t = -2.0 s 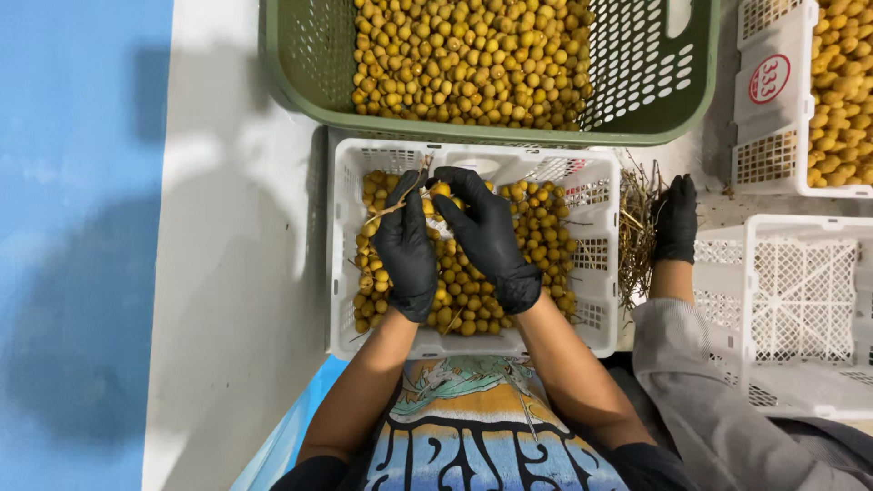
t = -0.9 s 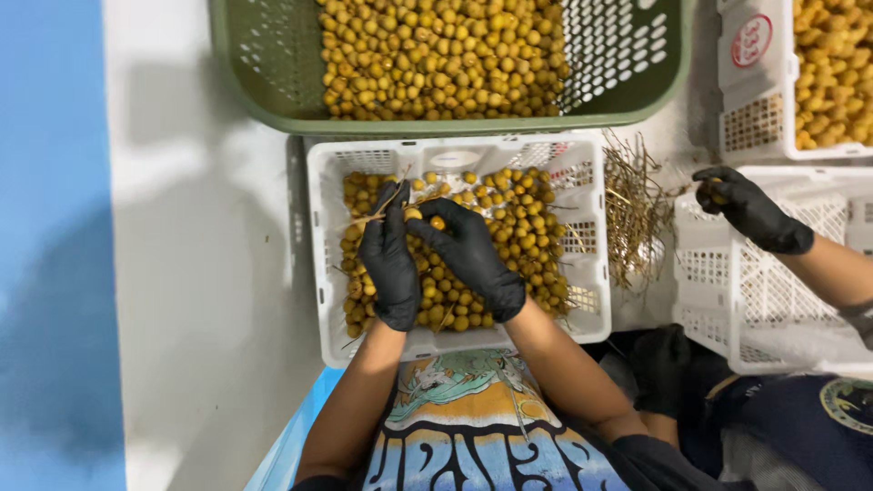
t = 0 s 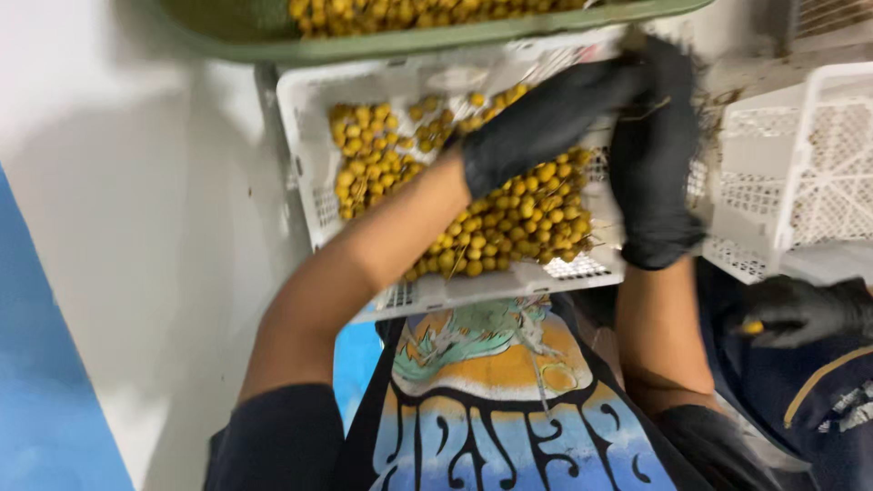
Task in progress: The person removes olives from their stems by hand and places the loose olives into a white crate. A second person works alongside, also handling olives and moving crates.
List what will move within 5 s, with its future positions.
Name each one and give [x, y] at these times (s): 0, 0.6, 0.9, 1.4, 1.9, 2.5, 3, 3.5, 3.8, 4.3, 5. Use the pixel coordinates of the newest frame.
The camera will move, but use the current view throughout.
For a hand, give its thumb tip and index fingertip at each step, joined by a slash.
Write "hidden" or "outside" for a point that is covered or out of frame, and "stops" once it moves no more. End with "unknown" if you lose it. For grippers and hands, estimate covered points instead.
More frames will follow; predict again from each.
large branched olive cluster: hidden hidden hidden [406, 212] [403, 155] [408, 138] [386, 162] [398, 155] [401, 150] [442, 152] [424, 109]
left hand: [648, 75]/[677, 80] [421, 237]/[422, 231] [416, 231]/[415, 219] [394, 215]/[395, 207] [378, 158]/[391, 143] [387, 109]/[395, 96] [311, 98]/[327, 86] [320, 98]/[337, 92] [332, 105]/[353, 113] [433, 117]/[443, 116] [357, 49]/[373, 53]
right hand: [615, 103]/[627, 46] [510, 197]/[516, 167] [441, 233]/[426, 211] [461, 214]/[453, 196] [446, 133]/[435, 86] [429, 110]/[435, 97] [439, 164]/[415, 141] [435, 158]/[437, 147] [460, 130]/[477, 139] [450, 122]/[439, 89] [470, 76]/[440, 13]

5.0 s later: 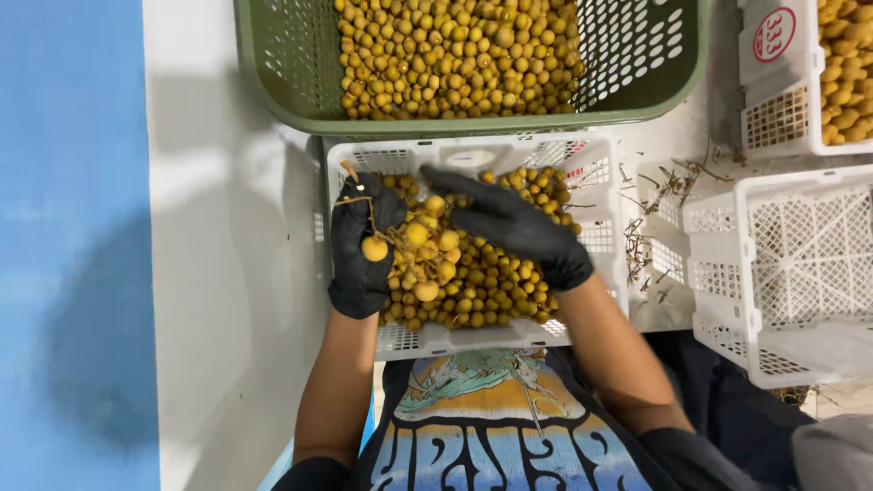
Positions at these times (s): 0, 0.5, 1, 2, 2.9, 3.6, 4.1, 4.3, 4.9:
large branched olive cluster: [413, 241] [416, 258] [399, 267] [397, 255] [399, 261] [390, 259] [395, 249] [397, 245] [410, 253]
left hand: [362, 197]/[374, 199] [354, 203]/[364, 216] [331, 209]/[338, 218] [322, 208]/[338, 214] [339, 220]/[354, 225] [334, 208]/[343, 221] [328, 212]/[346, 200] [337, 208]/[353, 202] [360, 218]/[368, 207]
right hand: [451, 220]/[429, 174] [449, 240]/[434, 228] [435, 232]/[435, 227] [439, 250]/[443, 250] [424, 253]/[431, 248] [413, 258]/[412, 252] [483, 152]/[493, 101] [407, 259]/[383, 209] [425, 240]/[426, 224]

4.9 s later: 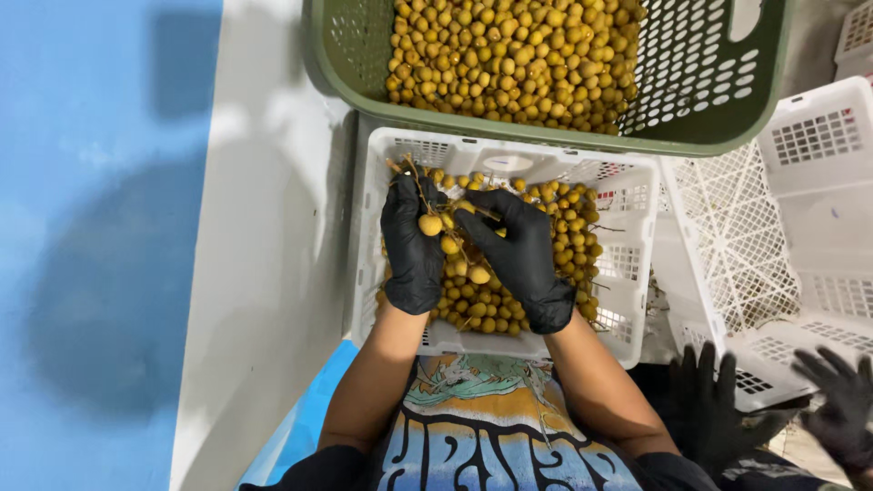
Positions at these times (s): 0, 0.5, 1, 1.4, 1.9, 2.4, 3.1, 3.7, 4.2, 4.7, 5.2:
large branched olive cluster: [446, 229] [446, 229] [438, 226] [437, 206] [437, 227] [420, 233] [397, 227] [395, 225] [399, 220] [410, 234] [429, 239]
left hand: [402, 185]/[412, 175] [404, 186]/[415, 177] [389, 177]/[398, 163] [416, 187]/[426, 178] [375, 174]/[387, 163] [350, 171]/[363, 184] [331, 164]/[334, 167] [329, 167]/[328, 156] [337, 172]/[336, 154] [352, 181]/[354, 168] [380, 181]/[382, 181]
right hand: [465, 218]/[468, 202] [461, 224]/[469, 199] [506, 178]/[512, 133] [448, 235]/[447, 205] [496, 237]/[486, 208] [499, 220]/[492, 219] [446, 292]/[430, 260] [447, 287]/[433, 278] [647, 60]/[627, 42] [710, 239]/[763, 214] [466, 259]/[462, 232]

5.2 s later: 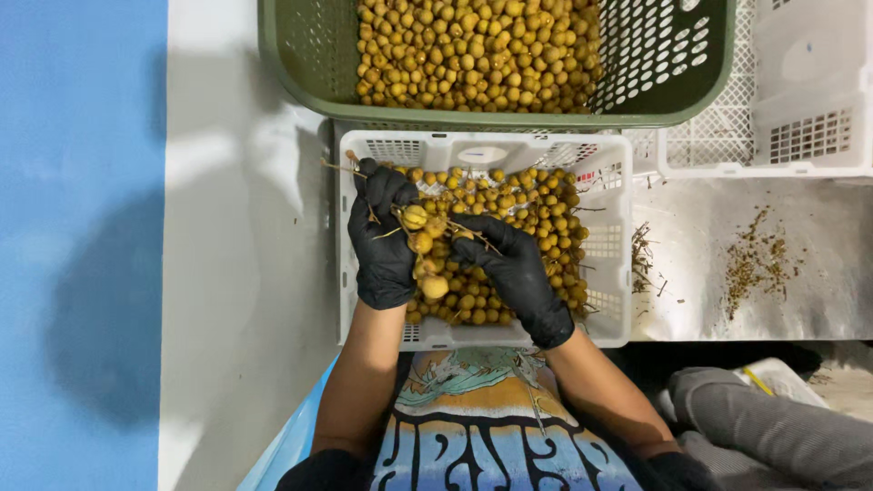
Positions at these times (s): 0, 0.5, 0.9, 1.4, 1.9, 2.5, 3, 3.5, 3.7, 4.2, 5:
large branched olive cluster: [421, 230] [418, 226] [423, 226] [428, 225] [416, 220] [415, 221] [421, 220] [399, 211] [400, 206] [427, 241] [429, 262]
left hand: [366, 178]/[368, 177] [359, 175]/[358, 169] [360, 181]/[370, 172] [370, 172]/[383, 168] [356, 173]/[360, 164] [353, 182]/[369, 176] [374, 183]/[384, 177] [341, 194]/[349, 185] [336, 185]/[348, 171] [377, 195]/[392, 198] [394, 226]/[396, 217]
right hand: [459, 246]/[453, 220] [461, 238]/[446, 213] [448, 244]/[448, 227] [496, 199]/[484, 192] [450, 265]/[428, 244] [439, 254]/[433, 253] [445, 243]/[436, 239] [454, 228]/[467, 227] [540, 130]/[568, 75] [438, 276]/[433, 218] [446, 285]/[437, 259]

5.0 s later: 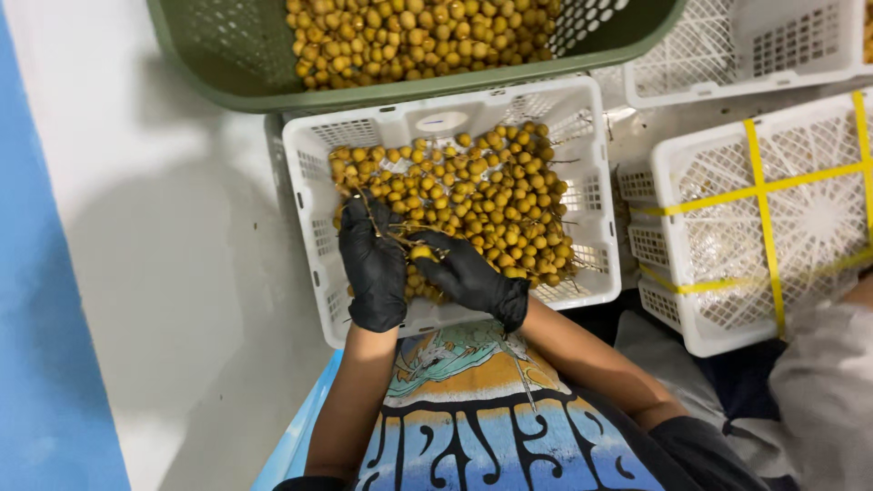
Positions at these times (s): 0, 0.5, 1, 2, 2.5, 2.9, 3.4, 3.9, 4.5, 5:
large branched olive cluster: [401, 241] [414, 229] [383, 208] [491, 255] [462, 246] [415, 251] [450, 200] [519, 196] hidden hidden
white crate of stemmed olives: [453, 209] [453, 209] [453, 209] [453, 209] [453, 209] [453, 209] [453, 209] [453, 209] [452, 217] [430, 213]
left hand: [359, 209]/[359, 198] [387, 214]/[398, 207] [395, 212]/[403, 207] [490, 261]/[486, 240] [486, 263]/[487, 250] [399, 240]/[413, 248] [466, 204]/[486, 192] [529, 224]/[541, 204] [336, 245]/[299, 219] [291, 245]/[282, 211]
right hand: [420, 264]/[407, 238] [440, 240]/[430, 226] [488, 188]/[467, 188] [505, 200]/[491, 207] [463, 217]/[458, 212] [465, 86]/[467, 45] [470, 239]/[481, 192] [541, 232]/[548, 210] [596, 191]/[629, 164] [564, 192]/[600, 161]

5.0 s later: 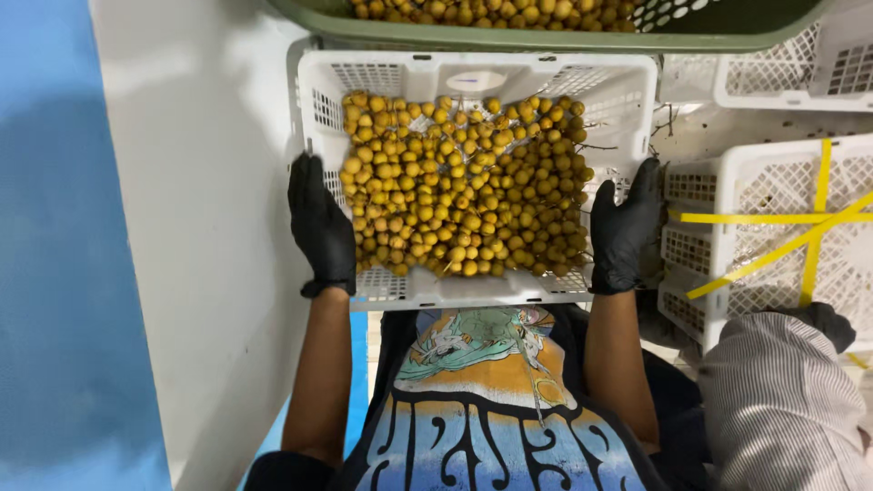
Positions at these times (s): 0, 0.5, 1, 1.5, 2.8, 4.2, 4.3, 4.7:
small olive cluster: hidden [387, 171] [414, 176] [456, 163] [443, 162] [420, 169] [423, 176] [405, 171]
left hand: [320, 193]/[318, 156] [347, 217]/[342, 191] [383, 193]/[368, 164] [435, 185]/[418, 172] [439, 170]/[449, 168] [396, 156]/[398, 138] [394, 161]/[414, 147] [412, 167]/[406, 139]
right hand: [608, 180]/[655, 153] [372, 212]/[352, 152] [414, 197]/[403, 179] [454, 151]/[441, 133] [462, 159]/[454, 132] [429, 168]/[414, 153] [435, 168]/[417, 155] [419, 186]/[399, 150]

